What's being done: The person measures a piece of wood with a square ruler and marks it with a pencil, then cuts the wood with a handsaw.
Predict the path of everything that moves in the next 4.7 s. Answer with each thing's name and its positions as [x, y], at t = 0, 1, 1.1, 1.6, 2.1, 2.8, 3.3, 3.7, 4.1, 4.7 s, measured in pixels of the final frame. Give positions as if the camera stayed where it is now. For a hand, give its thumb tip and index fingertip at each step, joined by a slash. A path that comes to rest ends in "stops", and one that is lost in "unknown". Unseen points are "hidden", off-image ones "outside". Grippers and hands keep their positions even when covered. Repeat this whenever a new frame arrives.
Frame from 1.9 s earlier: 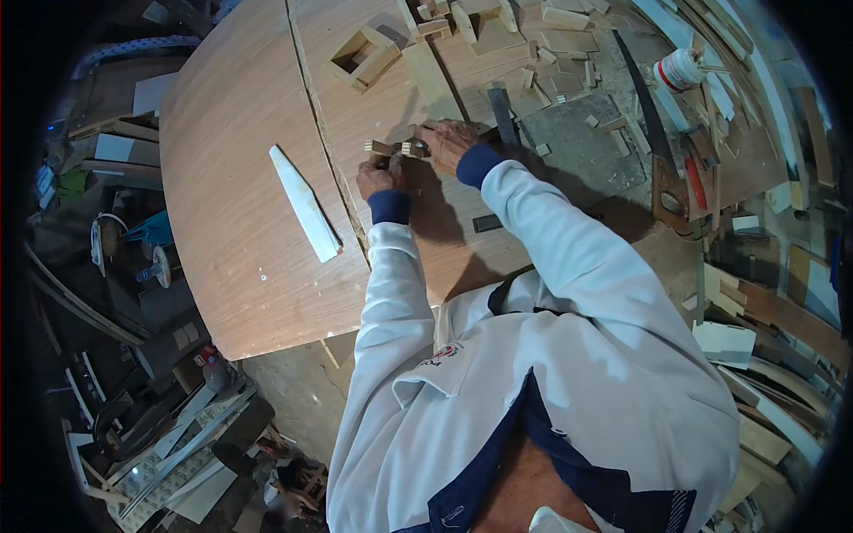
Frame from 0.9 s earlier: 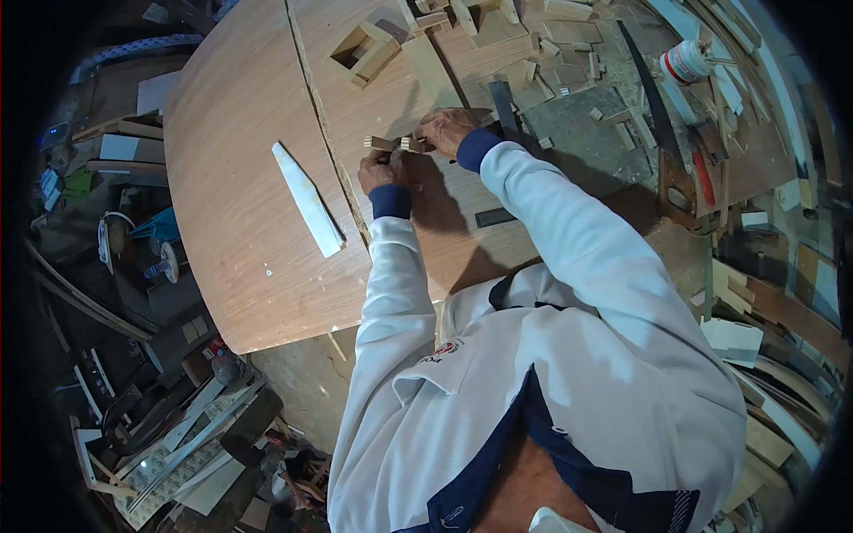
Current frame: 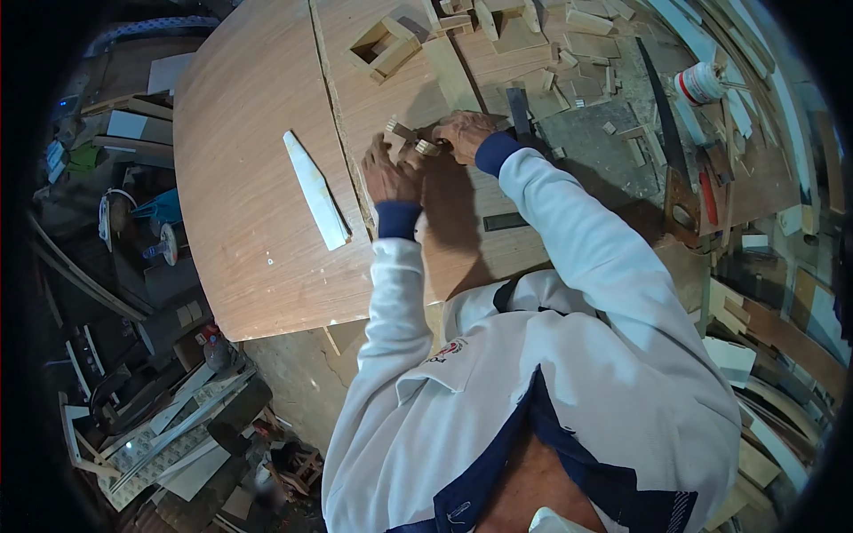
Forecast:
small wooden assembly with two upright posts: [414, 141] [418, 149] [419, 149] [431, 150] [436, 154] [438, 158] [437, 163] stops
left hand: [408, 156]/[388, 135] [441, 165]/[395, 149] [441, 166]/[396, 149] [442, 177]/[401, 153] [444, 186]/[410, 153] [436, 187]/[409, 164] [441, 205]/[407, 170] stops
right hand: [454, 143]/[441, 138] [456, 157]/[437, 145] [454, 156]/[437, 146] [463, 164]/[459, 156] [462, 168]/[456, 161] [466, 160]/[465, 143] [462, 191]/[461, 173] [453, 187]/[455, 175] [453, 186]/[456, 175] [452, 185]/[451, 170]

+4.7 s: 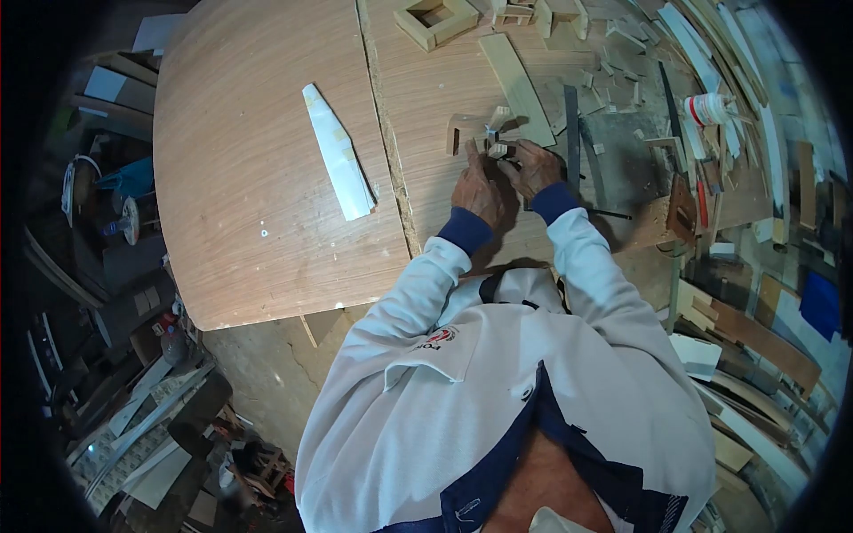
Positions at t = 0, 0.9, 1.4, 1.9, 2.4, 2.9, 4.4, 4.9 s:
left hand: [492, 186]/[466, 142] [492, 181]/[465, 142] [467, 150]/[454, 124] [474, 134]/[481, 124] [473, 134]/[485, 122] [473, 134]/[486, 121] [482, 134]/[480, 104] [461, 153]/[453, 119]
right hand: [504, 162]/[504, 147] [514, 161]/[513, 139] [507, 135]/[507, 117] [504, 133]/[502, 122] [504, 131]/[501, 120] [503, 131]/[501, 121] [507, 170]/[509, 146] [509, 165]/[512, 134]

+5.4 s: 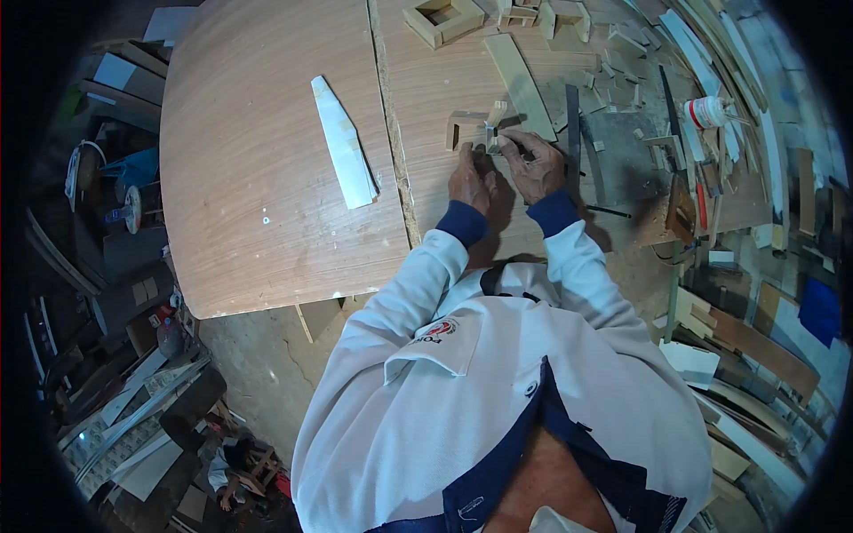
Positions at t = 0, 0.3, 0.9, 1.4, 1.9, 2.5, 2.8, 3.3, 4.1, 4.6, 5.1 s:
left hand: [487, 174]/[469, 143] [488, 171]/[469, 139] [491, 170]/[469, 137] [506, 160]/[495, 151] [502, 158]/[492, 154] [506, 154]/[496, 154] [503, 156]/[494, 153] [492, 170]/[469, 140] [475, 163]/[455, 140] [461, 134]/[455, 110] [472, 123]/[471, 114]
right hand: [504, 141]/[507, 136] [505, 142]/[507, 140] [515, 148]/[516, 136] [512, 161]/[507, 146] [513, 159]/[507, 146] [509, 159]/[503, 146] [509, 159]/[504, 146] [505, 157]/[502, 144] [527, 165]/[529, 146] [537, 168]/[533, 160] [544, 158]/[543, 149]

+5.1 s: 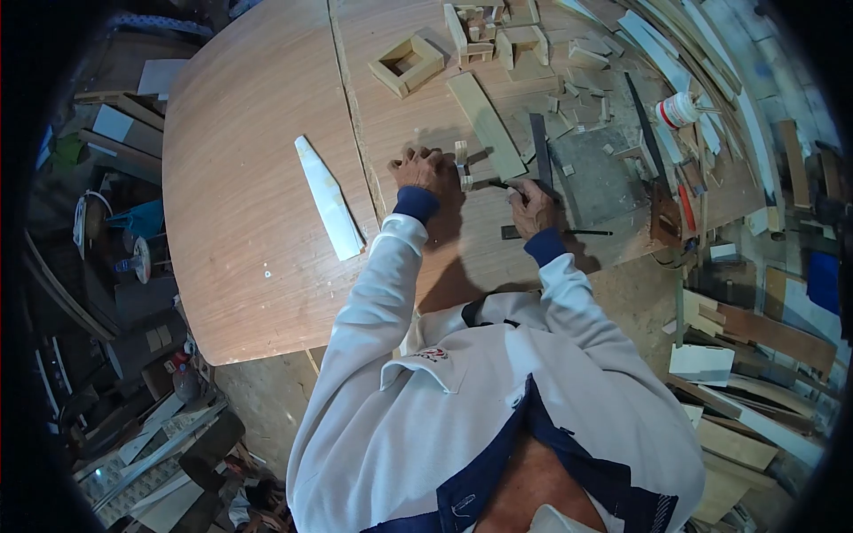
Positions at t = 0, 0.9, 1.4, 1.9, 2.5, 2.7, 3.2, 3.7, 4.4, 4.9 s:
small wooden assembly with two upright posts: [461, 168] [448, 124] [442, 130] stops
U-shaped wooden frame: [632, 157] [632, 157] [632, 157] [635, 153] [536, 144] [504, 161] [492, 168] [480, 144] [451, 106] [447, 106]
left hand: [443, 167]/[442, 158] [434, 133]/[432, 117] [414, 179]/[408, 160] [463, 231]/[452, 217] [488, 206]/[470, 185] [480, 196]/[461, 173] [479, 191]/[478, 181] [460, 171]/[463, 163] [411, 105]/[417, 104] [413, 91]/[417, 87]
right hand: [514, 192]/[513, 183] [586, 198]/[585, 192] [635, 188]/[648, 185] [633, 177]/[638, 174] [543, 179]/[541, 173] [516, 193]/[515, 186] [509, 198]/[506, 188] [504, 177]/[496, 167] [497, 123]/[490, 115] [478, 148]/[474, 139]

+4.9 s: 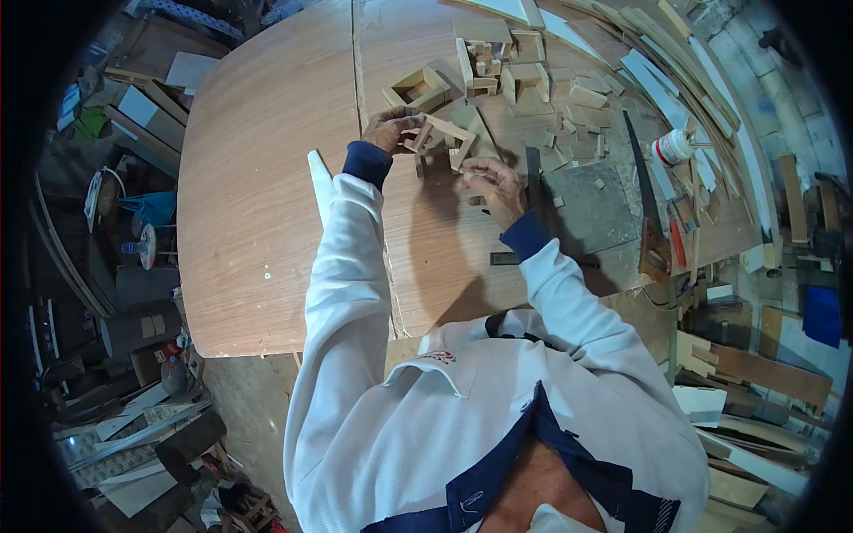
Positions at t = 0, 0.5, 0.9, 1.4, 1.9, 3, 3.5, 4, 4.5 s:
U-shaped wooden frame: [446, 135] [452, 136] [464, 136] [472, 137] [468, 133] [438, 160] stops
left hand: [417, 118]/[421, 115] [438, 110]/[440, 109] [444, 118]/[454, 109] [454, 114]/[457, 109] [429, 104]/[439, 106] [414, 131]/[416, 129] [412, 126]/[414, 123] stops
right hand: [469, 174]/[467, 166] [479, 150]/[477, 153] [483, 157]/[483, 156] [500, 155]/[497, 154] [501, 158]/[493, 154] [477, 196]/[471, 198] [482, 206]/[477, 209] stops

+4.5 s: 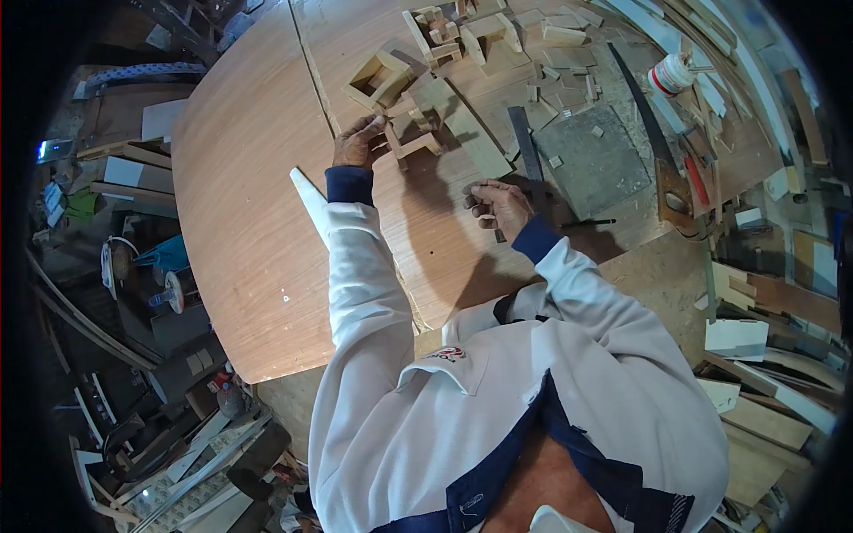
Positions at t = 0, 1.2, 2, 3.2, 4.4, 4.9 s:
U-shaped wooden frame: [413, 141] [412, 139] [412, 140] [411, 142] [421, 158] [512, 171]
left hand: [380, 120]/[384, 114] [378, 119]/[382, 114] [377, 121]/[382, 116] [375, 124]/[381, 118] [383, 141]/[384, 137] [481, 155]/[483, 154]
right hand: [476, 189]/[472, 193] [477, 191]/[473, 194] [481, 192]/[476, 194] [483, 192]/[475, 195] [473, 197]/[472, 197] [567, 180]/[572, 168]

